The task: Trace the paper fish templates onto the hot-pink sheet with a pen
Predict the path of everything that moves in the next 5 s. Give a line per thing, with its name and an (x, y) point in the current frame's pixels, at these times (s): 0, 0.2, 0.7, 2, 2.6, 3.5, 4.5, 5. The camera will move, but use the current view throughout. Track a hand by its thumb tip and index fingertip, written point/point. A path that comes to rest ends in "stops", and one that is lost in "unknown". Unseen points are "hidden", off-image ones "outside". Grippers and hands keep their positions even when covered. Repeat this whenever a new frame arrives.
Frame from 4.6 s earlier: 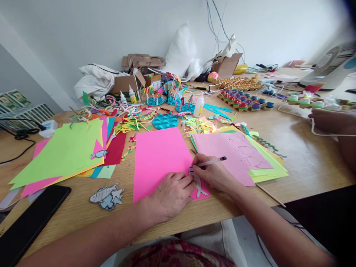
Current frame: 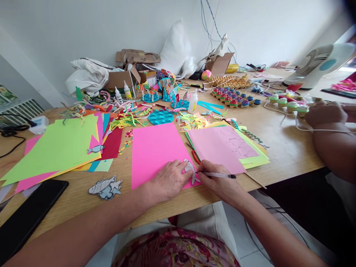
clear pen with black end: (217, 174) (219, 178) (221, 180) (231, 188) (230, 187) (221, 183) (223, 191) (221, 191)
left hand: (187, 178)/(192, 173) (189, 179)/(192, 174) (190, 179)/(192, 179) (188, 183)/(197, 183) (188, 183)/(196, 184) (187, 182)/(192, 183) stops
right hand: (201, 173)/(199, 176) (201, 176)/(200, 179) (202, 178)/(200, 181) (210, 184)/(209, 188) (209, 184)/(209, 188) (202, 181)/(200, 184) (202, 187)/(200, 190) (200, 188)/(197, 190)

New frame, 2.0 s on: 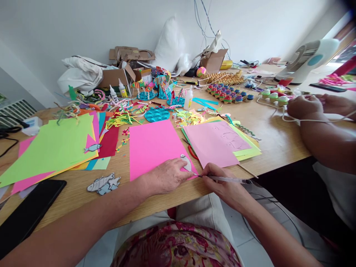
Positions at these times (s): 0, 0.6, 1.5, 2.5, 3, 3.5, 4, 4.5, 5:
clear pen with black end: (225, 179) (224, 177) (216, 174) (217, 182) (216, 182) (215, 178) (214, 175) stops
right hand: (205, 176)/(204, 179) (205, 176)/(205, 179) (198, 173)/(196, 176) (198, 180)/(196, 182) (196, 180)/(194, 182) (196, 179)/(195, 181) (195, 176)/(194, 179) (194, 173)/(194, 175) (195, 176)/(193, 179)

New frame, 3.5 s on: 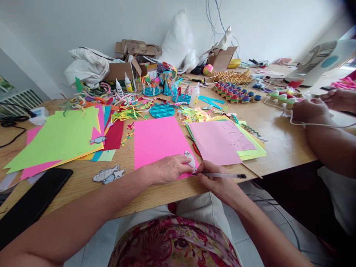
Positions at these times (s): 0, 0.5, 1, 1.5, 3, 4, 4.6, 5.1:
clear pen with black end: (220, 175) (219, 172) (217, 169) (218, 171) (213, 162) (211, 159) (211, 159) (215, 152)
left hand: (188, 172)/(195, 174) (188, 171)/(195, 173) (185, 169)/(191, 171) (184, 169)/(191, 171) (183, 163)/(191, 165) (185, 167)/(197, 169) (199, 182)/(203, 175) (195, 181)/(199, 173)
right hand: (201, 175)/(199, 177) (200, 172)/(198, 175) (198, 169)/(198, 172) (199, 173)/(198, 175) (196, 165)/(195, 167) (196, 154)/(194, 156) (194, 155)/(193, 157) (195, 159)/(195, 160)

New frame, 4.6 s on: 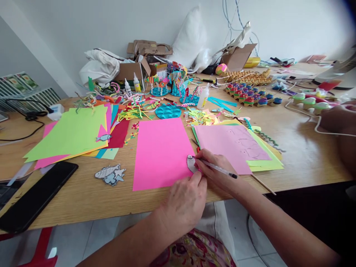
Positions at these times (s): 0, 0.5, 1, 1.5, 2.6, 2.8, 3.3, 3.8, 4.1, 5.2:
clear pen with black end: (215, 167) (220, 160) (212, 159) (211, 159) (207, 156) (207, 155) (207, 155) (206, 154) (205, 154) (204, 151)
right hand: (197, 160)/(196, 162) (197, 166)/(197, 167) (198, 170)/(196, 172) (197, 169)/(196, 171) (193, 164)/(191, 165) (193, 164)/(191, 164) (192, 162)/(191, 163) (192, 161)/(190, 161) (193, 160)/(191, 160) (192, 157)/(190, 158)

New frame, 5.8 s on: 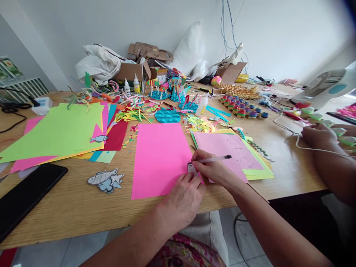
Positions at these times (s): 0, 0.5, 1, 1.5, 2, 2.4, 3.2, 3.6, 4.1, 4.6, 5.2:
clear pen with black end: (211, 159) (210, 160) (208, 159) (208, 157) (210, 174) (217, 182) (232, 204) (228, 209) (222, 222) (215, 214) (204, 209)
plain white paper fish template: (192, 170) (192, 170) (192, 170) (192, 170) (192, 170) (196, 175) (182, 160) (170, 163) (166, 167) (150, 153) (120, 165)
left hand: (199, 192)/(202, 191) (199, 192)/(203, 190) (199, 192)/(201, 193) (198, 192)/(201, 191) (196, 193)/(202, 190) (188, 173)/(195, 167) (179, 155)/(181, 158) (167, 157)/(172, 159) (164, 159)/(172, 164) (149, 146)/(154, 146) (119, 160)/(123, 157)
right hand: (195, 163)/(194, 164) (195, 166)/(193, 166) (194, 164)/(193, 164) (195, 162)/(193, 162) (197, 166)/(191, 160) (204, 171)/(201, 162) (214, 184)/(211, 175) (213, 187)/(208, 180) (206, 195)/(198, 189) (201, 193)/(194, 187) (190, 196)/(184, 190)

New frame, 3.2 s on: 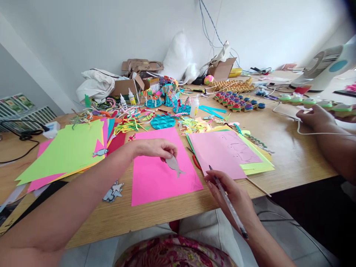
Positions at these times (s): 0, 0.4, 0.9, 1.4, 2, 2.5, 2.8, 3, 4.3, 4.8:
clear pen with black end: (228, 201) (224, 207) (219, 221) (211, 213) (200, 209) (201, 210) (200, 209) (200, 210) (220, 209) (214, 207)
plain white paper fish template: (173, 163) (163, 168) (162, 171) (144, 160) (119, 175) (100, 202) stops
striped paper fish template: (103, 188) (103, 188) (103, 188) (103, 188) (103, 188) (103, 188) (103, 188) (101, 188) (180, 179) (180, 179)
left hand: (171, 159)/(174, 161) (161, 162)/(167, 163) (159, 165)/(168, 169) (142, 154)/(148, 153) (118, 170)/(121, 167) (96, 196)/(98, 193) (97, 190)/(100, 187) (98, 193)/(100, 187) (175, 173)/(182, 177) (177, 171)/(184, 175)
right hand: (209, 183)/(206, 175) (208, 187)/(203, 180) (201, 195)/(194, 190) (196, 194)/(189, 188) (186, 198)/(181, 192) (185, 198)/(181, 192) (186, 199)/(181, 192) (186, 198)/(181, 192) (204, 189)/(196, 182) (197, 187)/(189, 183)

